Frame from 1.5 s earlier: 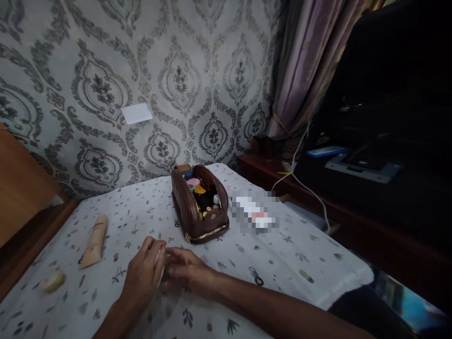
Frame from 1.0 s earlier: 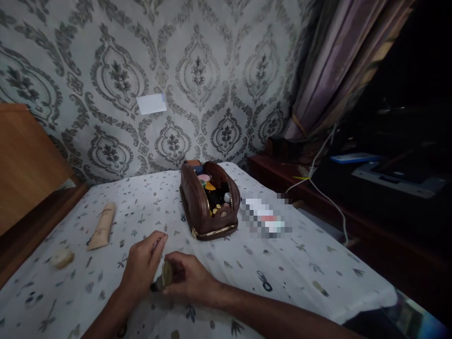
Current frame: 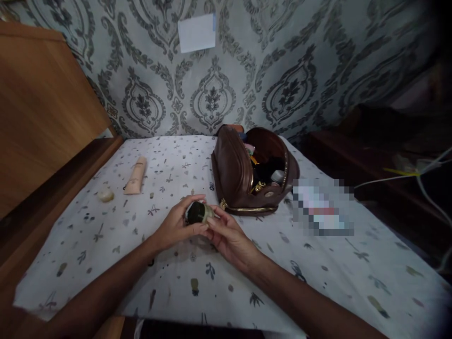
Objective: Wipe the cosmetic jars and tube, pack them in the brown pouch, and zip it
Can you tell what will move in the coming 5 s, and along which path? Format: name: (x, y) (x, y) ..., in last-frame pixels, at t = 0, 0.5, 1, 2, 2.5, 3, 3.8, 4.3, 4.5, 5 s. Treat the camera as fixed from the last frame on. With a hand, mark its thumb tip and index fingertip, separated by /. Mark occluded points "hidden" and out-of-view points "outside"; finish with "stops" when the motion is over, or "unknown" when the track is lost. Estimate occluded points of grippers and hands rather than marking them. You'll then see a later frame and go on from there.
green jar with dark lid: (198, 214) (203, 212) (209, 207) (203, 219) (209, 210) (208, 214) (209, 211) (209, 206) stops
white wipe: (201, 202) (189, 213) (190, 211) (188, 214) (191, 219) (194, 225) (190, 216) (192, 209) (192, 210) (198, 213)
left hand: (208, 225)/(205, 197) (208, 224)/(205, 202) (200, 218)/(195, 199) (195, 205)/(197, 201) (194, 207)/(190, 205) (203, 218)/(205, 212) (198, 200)/(195, 215) (205, 211)/(199, 204) (202, 209)/(200, 204) (200, 218)/(208, 193)
right hand: (206, 218)/(204, 210) (206, 218)/(206, 206) (205, 214)/(214, 202) (197, 233)/(202, 212) (204, 222)/(211, 204) (204, 225)/(206, 207) (202, 224)/(213, 207) (213, 214)/(209, 194) (213, 211)/(211, 194) (208, 216)/(211, 202)

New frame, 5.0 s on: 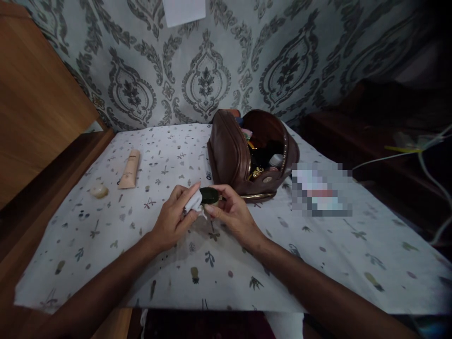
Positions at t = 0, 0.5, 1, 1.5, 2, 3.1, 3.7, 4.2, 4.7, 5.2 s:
green jar with dark lid: (208, 198) (207, 197) (207, 203) (205, 204) (205, 208) (208, 194) (210, 197) (215, 194) (311, 120) (280, 142)
white wipe: (194, 203) (199, 213) (186, 198) (187, 201) (189, 200) (189, 206) (192, 204) (194, 213) stops
left hand: (197, 208)/(203, 182) (197, 217)/(214, 197) (187, 199)/(191, 189) (190, 204)/(198, 192) (191, 205)/(201, 192) (193, 197)/(188, 196) (190, 207)/(197, 195) (184, 213)/(205, 210) (186, 210)/(203, 207) (188, 209)/(202, 206)
right hand: (205, 206)/(208, 191) (208, 203)/(205, 189) (213, 206)/(203, 193) (208, 210)/(202, 191) (205, 213)/(202, 195) (204, 207)/(219, 191) (202, 209)/(218, 196) (215, 203)/(222, 194) (303, 138)/(319, 115) (284, 151)/(275, 132)

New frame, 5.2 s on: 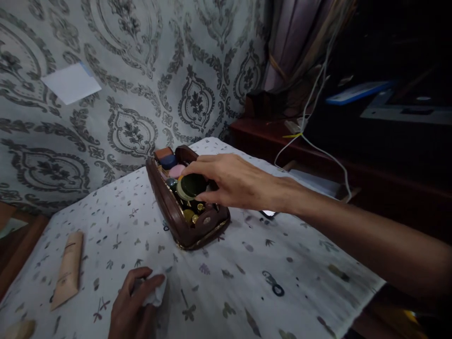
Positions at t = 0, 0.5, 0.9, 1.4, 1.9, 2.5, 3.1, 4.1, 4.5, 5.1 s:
green jar with dark lid: (191, 188) (192, 199) (193, 205) (189, 198) (189, 197) (188, 201) (188, 204) (186, 204) (188, 206) hidden
white wipe: (156, 291) (161, 290) (163, 290) (170, 301) (209, 284) (212, 278) hidden hidden hidden hidden
left hand: (144, 296)/(160, 279) (146, 294)/(164, 278) (150, 294)/(166, 278) (163, 288)/(165, 266) (209, 244)/(208, 213) (208, 246)/(207, 216) (202, 245)/(195, 221) (200, 264)/(193, 231) (202, 272)/(198, 241) (211, 283)/(215, 262)
right hand: (199, 195)/(183, 181) (202, 203)/(182, 194) (204, 202)/(189, 211) (199, 204)/(180, 196) (195, 201)/(179, 189) (193, 206)/(180, 199) (192, 208)/(180, 204) (190, 207)/(176, 202) (192, 217)/(181, 205) (186, 217)/(184, 211)

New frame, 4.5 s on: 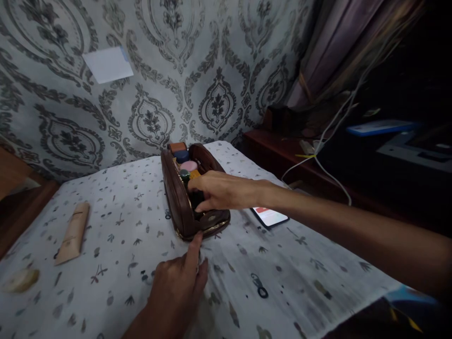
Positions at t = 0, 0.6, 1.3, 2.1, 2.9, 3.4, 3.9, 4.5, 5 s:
white wipe: hidden hidden (197, 286) (177, 267) (104, 234) (79, 222) (27, 255) (43, 263) (142, 262)
beige cosmetic tube: (73, 234) (73, 234) (73, 234) (73, 234) (68, 227) (80, 219) (81, 233) stops
left hand: (199, 260)/(200, 233) (205, 272)/(212, 254) (199, 268)/(204, 254) (180, 245)/(183, 240) (51, 227)/(59, 216) (82, 229)/(74, 223) (30, 253)/(35, 249) (53, 257)/(55, 249) (147, 258)/(150, 258)
right hand: (199, 210)/(190, 197) (193, 209)/(192, 203) (200, 182)/(200, 191) (184, 279)/(201, 293) (150, 266)/(154, 273) (148, 275)/(152, 276) (155, 276)/(152, 280) (160, 279)/(151, 279) (139, 276)/(143, 269)

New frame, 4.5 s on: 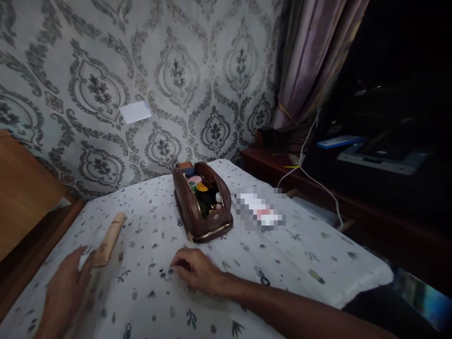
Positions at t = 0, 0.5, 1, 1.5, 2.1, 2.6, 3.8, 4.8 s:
white wipe: (85, 259) (164, 254) (164, 254) (163, 258) (161, 263) (159, 259) (170, 258) (171, 256)
small cream jar with gold lid: hidden hidden (164, 274) (164, 265) (173, 246) (174, 262) (184, 264) (178, 269)
left hand: (94, 253)/(92, 250) (168, 249)/(169, 252) (163, 253)/(164, 255) unknown
right hand: (177, 271)/(170, 272) (164, 260)/(164, 261) (167, 278)/(167, 266) (169, 271)/(171, 256) (169, 255)/(177, 241) (169, 271)/(168, 256) (175, 271)/(175, 266) (168, 280)/(174, 268)

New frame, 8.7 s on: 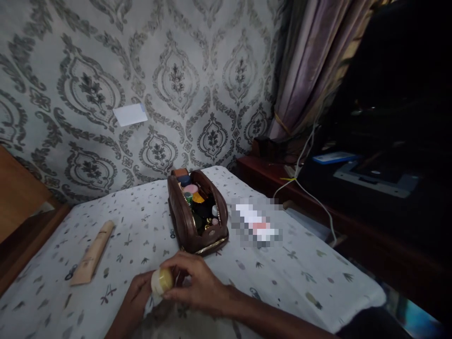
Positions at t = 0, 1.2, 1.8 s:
white wipe: (153, 301) (156, 292) (156, 301)
small cream jar with gold lid: (162, 282) (195, 197) (199, 217)
right hand: (161, 303)/(157, 274) (193, 203)/(194, 193) (201, 224)/(194, 214)

